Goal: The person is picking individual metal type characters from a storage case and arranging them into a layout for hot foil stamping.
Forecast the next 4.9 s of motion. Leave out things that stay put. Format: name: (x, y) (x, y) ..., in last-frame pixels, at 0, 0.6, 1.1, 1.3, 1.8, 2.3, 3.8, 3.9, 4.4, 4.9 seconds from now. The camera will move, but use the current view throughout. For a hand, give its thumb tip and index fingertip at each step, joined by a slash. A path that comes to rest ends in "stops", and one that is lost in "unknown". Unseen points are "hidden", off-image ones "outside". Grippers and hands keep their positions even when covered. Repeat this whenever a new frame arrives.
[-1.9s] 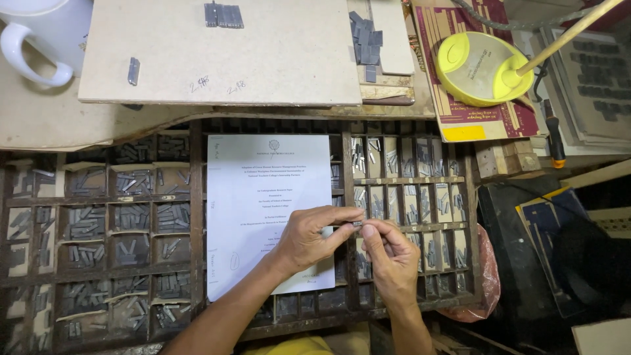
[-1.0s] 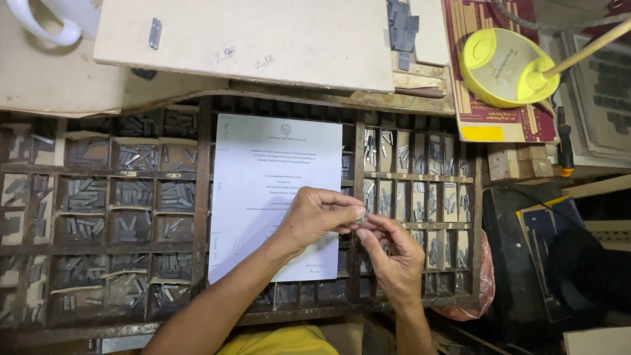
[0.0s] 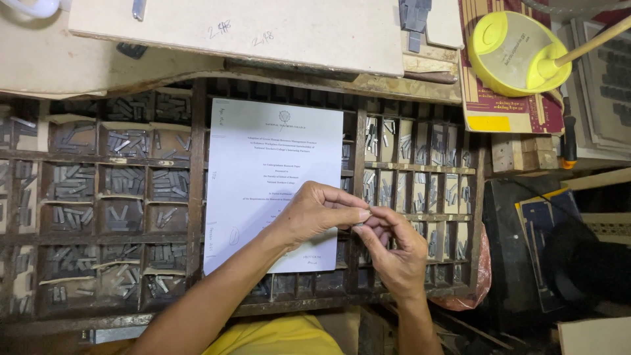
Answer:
small bunch of metal type: (361, 223) (368, 224) (369, 224) (370, 225) (370, 226) (369, 226) (159, 320) (176, 314) (258, 295) (265, 309)
left hand: (365, 218)/(370, 207) (371, 233)/(376, 209) (372, 234)/(376, 209) (373, 236)/(377, 210) (373, 236)/(376, 211) (372, 237)/(375, 212) (135, 349)/(133, 334) (154, 343)/(153, 328) (244, 310)/(232, 302) (257, 316)/(245, 312)
right hand: (359, 231)/(369, 208) (361, 236)/(367, 211) (365, 236)/(376, 213) (365, 237)/(375, 220) (367, 241)/(376, 221) (365, 242)/(371, 225) (179, 305)/(177, 303) (197, 302)/(196, 303) (276, 286)/(274, 270) (283, 305)/(276, 293)

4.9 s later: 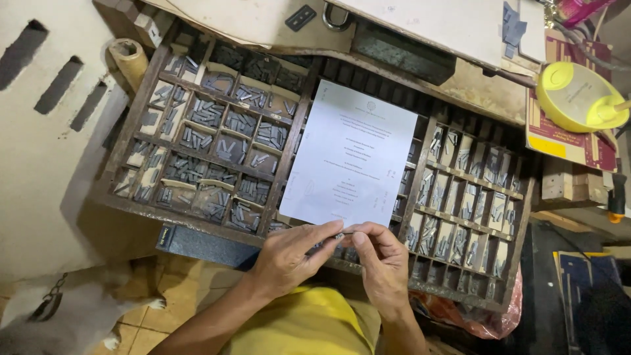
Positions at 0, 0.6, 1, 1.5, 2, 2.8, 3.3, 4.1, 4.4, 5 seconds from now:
small bunch of metal type: (344, 235) (347, 235) (349, 238) hidden hidden (423, 196) (430, 197) (431, 206) (430, 207) (434, 205)
left hand: (335, 239)/(338, 223) (337, 245)/(343, 227) (338, 247)/(349, 225) (378, 254)/(394, 222) (451, 183)/(456, 179) (430, 190)/(430, 188) (432, 195)/(434, 192) (437, 209)/(438, 194) (436, 211)/(440, 197) (436, 208)/(446, 187)
right hand: (358, 237)/(350, 229) (358, 234)/(352, 234) (356, 239)/(350, 237) (377, 215)/(369, 211) (422, 224)/(421, 216) (415, 209)/(423, 199) (418, 208)/(428, 202) (417, 220)/(442, 194) (418, 221)/(441, 196) (422, 220)/(441, 199)

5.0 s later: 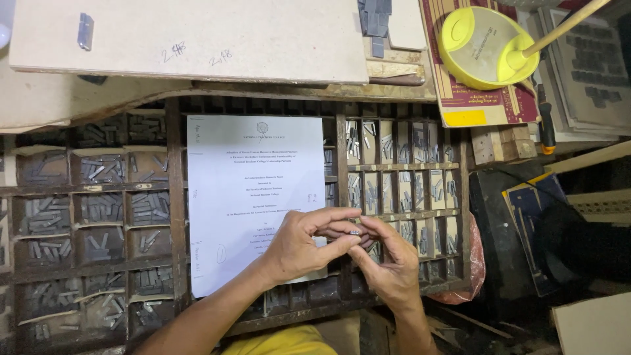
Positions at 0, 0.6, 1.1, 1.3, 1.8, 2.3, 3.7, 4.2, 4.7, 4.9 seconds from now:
small bunch of metal type: (355, 233) (356, 235) (357, 237) (358, 237) (338, 185) (302, 88) (269, 40) stops
left hand: (355, 241)/(361, 210) (354, 239)/(359, 213) (354, 241)/(358, 215) (352, 240)/(359, 217) (350, 241)/(360, 220) (245, 188)/(240, 152) (203, 196)/(197, 182) (329, 255)/(351, 247) (335, 221)/(339, 220) (325, 213)/(332, 213)
right hand: (350, 247)/(363, 218) (365, 242)/(365, 230) (363, 243)/(364, 230) (362, 245)/(363, 230) (354, 238)/(352, 228) (315, 99)/(318, 103) (321, 90)/(323, 42) (343, 252)/(349, 229) (566, 142)/(562, 142) (541, 125)/(550, 135)

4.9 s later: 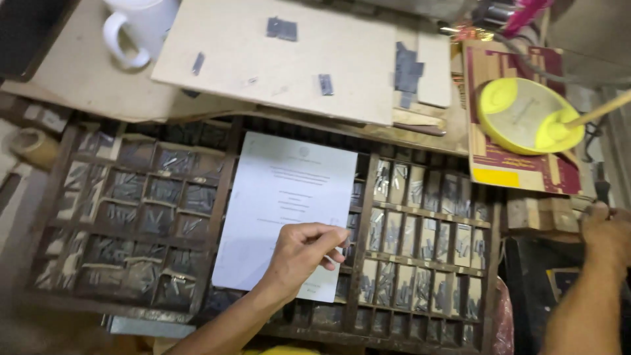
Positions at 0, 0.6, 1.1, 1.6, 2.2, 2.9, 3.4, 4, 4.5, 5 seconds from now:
orange and black pliers: (601, 187) (602, 290) (399, 320) (355, 310) (353, 307) (361, 334) outside outside outside (356, 352)
thin metal spacer: (349, 243) (336, 249) (331, 268) (319, 278) (317, 277) (338, 296) hidden hidden hidden (307, 302)
left hand: (345, 232)/(352, 235) (334, 242)/(342, 243) (326, 265)/(336, 257) (311, 267)/(322, 259) (311, 272)/(323, 260) (335, 294)/(343, 289) (354, 354)/outside outside (332, 312)/(338, 310) (301, 292)/(310, 293)
right hand: (600, 204)/(612, 218) (604, 301)/(591, 288) (382, 325)/(381, 303) (355, 318)/(358, 284) (361, 317)/(362, 284) (338, 338)/(351, 339) outside outside outside outside/(351, 347)

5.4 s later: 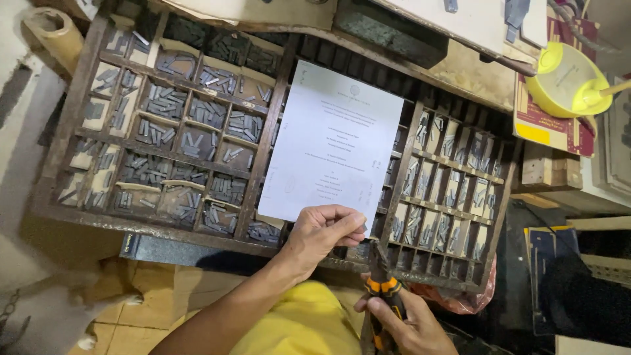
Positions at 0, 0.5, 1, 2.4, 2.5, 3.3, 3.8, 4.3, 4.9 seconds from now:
orange and black pliers: (382, 284) (375, 280) (375, 291) (376, 287) (376, 286) (379, 285) (377, 284) (378, 289) (387, 269)
left hand: (361, 219)/(366, 220) (365, 225)/(370, 224) (371, 232)/(375, 237) (373, 222)/(374, 232) (373, 223)/(373, 235) (374, 229)/(374, 240) (375, 229)/(375, 239) (373, 224)/(375, 234) (374, 220)/(378, 225)
right hand: (372, 296)/(363, 277) (365, 293)/(349, 279) (371, 302)/(351, 301) (368, 301)/(352, 283) (368, 300)/(351, 283) (375, 290)/(355, 279) (372, 289)/(353, 289) (370, 297)/(350, 279) (381, 280)/(386, 243)

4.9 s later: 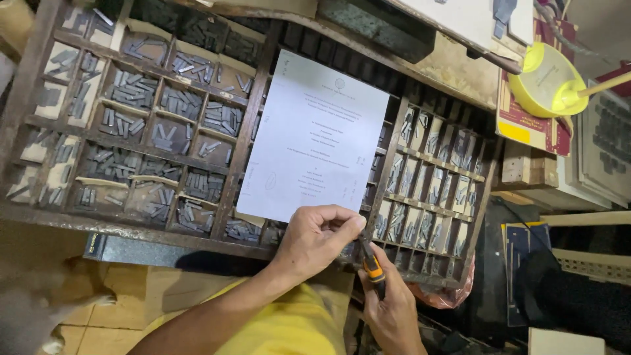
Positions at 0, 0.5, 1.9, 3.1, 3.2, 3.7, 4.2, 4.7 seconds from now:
orange and black pliers: (373, 269) (374, 267) (410, 314) (566, 178) stops
thin metal spacer: (362, 231) (362, 230) (371, 242) (368, 204) (370, 210) (348, 232) (387, 136) outside
left hand: (362, 221)/(365, 226) (362, 223)/(364, 226) (373, 218)/(374, 223) (364, 209)/(366, 191) (361, 215)/(367, 195) (343, 231)/(349, 214) (325, 180)/(324, 148) (395, 44)/outside
right hand: (366, 280)/(373, 242) (364, 275)/(375, 241) (405, 310)/(388, 304) (444, 218)/(439, 216) (395, 228)/(393, 218) (360, 236)/(354, 228) (427, 148)/(422, 145) (449, 8)/(445, 13)

